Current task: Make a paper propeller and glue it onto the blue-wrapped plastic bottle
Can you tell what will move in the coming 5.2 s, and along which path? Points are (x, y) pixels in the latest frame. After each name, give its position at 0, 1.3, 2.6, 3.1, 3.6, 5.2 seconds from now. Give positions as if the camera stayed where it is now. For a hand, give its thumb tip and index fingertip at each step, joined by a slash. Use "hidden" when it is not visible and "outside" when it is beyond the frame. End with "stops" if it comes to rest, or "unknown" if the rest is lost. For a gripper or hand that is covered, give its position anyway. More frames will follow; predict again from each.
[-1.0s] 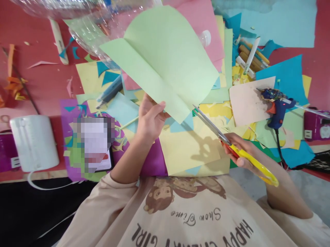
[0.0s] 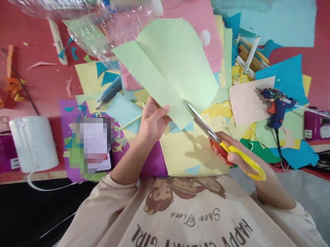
scissors with yellow and red handles: (220, 142) (218, 142) (222, 146) (222, 147) (221, 148) (226, 148)
light green paper sheet: (172, 69) (171, 68) (182, 79) (179, 84) (183, 91) (180, 84)
left hand: (170, 107)/(166, 95) (170, 107)/(166, 96) (170, 104)/(170, 95) (175, 106)/(176, 103) (178, 110)/(179, 106) (174, 109)/(177, 106)
right hand: (228, 156)/(212, 145) (218, 155)/(209, 144) (221, 157)/(215, 148) unknown

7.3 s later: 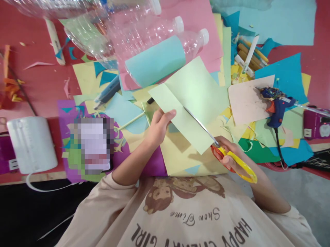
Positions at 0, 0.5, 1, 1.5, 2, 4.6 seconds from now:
light green paper sheet: (192, 102) (196, 102) (198, 104) (197, 105) (199, 105) (205, 104)
left hand: (176, 110)/(177, 114) (179, 113)/(178, 114) (183, 115)/(178, 118) (182, 115)/(179, 120) (177, 112)/(176, 111) (179, 112)/(176, 121)

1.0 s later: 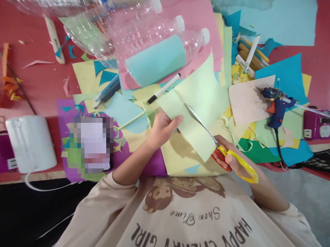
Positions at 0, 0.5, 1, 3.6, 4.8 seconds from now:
scissors with yellow and red handles: (218, 144) (216, 144) (217, 146) (212, 145) (210, 143)
light green paper sheet: (199, 104) (197, 105) (199, 104) (206, 104) hidden
left hand: (183, 114)/(179, 118) (182, 115)/(179, 120) (178, 112)/(177, 111) (179, 112)/(176, 121) unknown
right hand: (227, 159)/(211, 150) (222, 159)/(206, 145) (224, 162)/(210, 149) (223, 164)/(204, 149) (220, 155)/(201, 146)

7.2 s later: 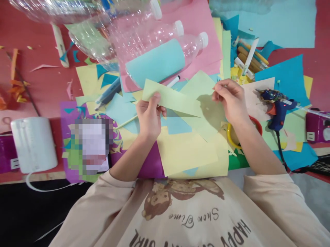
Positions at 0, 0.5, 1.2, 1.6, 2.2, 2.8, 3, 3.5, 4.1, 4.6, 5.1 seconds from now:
light green paper strip: (176, 100) (168, 86) (216, 92) (218, 94) (228, 91) (219, 92) (203, 120) (178, 102) (149, 85) (155, 105) (165, 118)
blue-wrapped plastic bottle: (164, 60) (164, 60) (164, 60) (171, 59) (207, 111) (207, 112) (207, 112) (207, 112) (220, 118) (224, 118) (224, 121)
white marker with black cap: (173, 82) (173, 82) (173, 82) (173, 82) (173, 82) (160, 93) (170, 95) stops
left hand: (160, 90)/(162, 97) (163, 92)/(155, 92) (151, 91)/(141, 68) (158, 92)/(141, 67) (204, 143)/(208, 135) (171, 109)/(172, 107) (201, 120)/(193, 119) (159, 96)/(170, 101) (145, 89)/(162, 89) (125, 99)/(176, 94) (128, 93)/(175, 110)
right hand: (214, 86)/(214, 92) (201, 114)/(212, 119) (223, 83)/(228, 88) (225, 81)/(230, 87) (229, 82)/(232, 85) (225, 84)/(227, 95) (206, 113)/(211, 117) (197, 109)/(202, 96) (217, 108)/(205, 99) (222, 112)/(208, 100) (226, 119)/(211, 105)

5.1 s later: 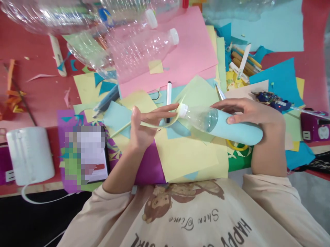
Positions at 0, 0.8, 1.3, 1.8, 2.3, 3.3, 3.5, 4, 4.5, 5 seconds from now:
light green paper strip: (164, 124) (175, 126) (173, 127) (178, 129) (178, 131) (179, 137) stops
blue-wrapped plastic bottle: (222, 124) (220, 127) (217, 128) (214, 127) (213, 128) stops
left hand: (126, 101)/(173, 116) (178, 133)/(178, 117) (181, 138)/(183, 119) (184, 137)/(183, 117) (184, 137)/(184, 120) (188, 143)/(189, 121) (189, 143)/(190, 121) stops
right hand: (224, 122)/(209, 109) (222, 128)/(209, 115) (218, 129)/(205, 116) (203, 134)/(199, 99) (193, 140)/(196, 104) (192, 141)/(194, 114) (192, 143)/(193, 114) (194, 140)/(194, 115) (194, 140)/(194, 121) (194, 140)/(194, 121)

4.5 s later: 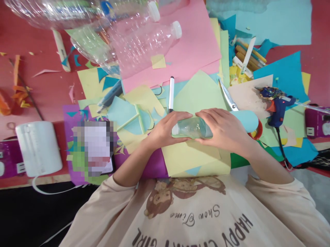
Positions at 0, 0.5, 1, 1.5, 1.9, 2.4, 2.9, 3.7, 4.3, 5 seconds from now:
light green paper strip: (181, 132) (182, 132) (182, 132) (182, 132) (187, 127) (188, 123) stops
blue-wrapped plastic bottle: (215, 126) (215, 125) (216, 125) (216, 125) (222, 125) stops
left hand: (192, 140)/(193, 117) (192, 140)/(192, 116) (193, 140)/(193, 117) (193, 140)/(194, 116) (188, 139)/(181, 105) (183, 123)/(182, 123) (182, 121)/(180, 123) (180, 120)/(181, 123) (185, 122)/(179, 121) (182, 120)/(176, 125)
right hand: (196, 135)/(196, 117) (196, 135)/(196, 116) (198, 134)/(197, 117) (198, 134)/(196, 116) (204, 130)/(205, 112) (205, 132)/(209, 113) stops

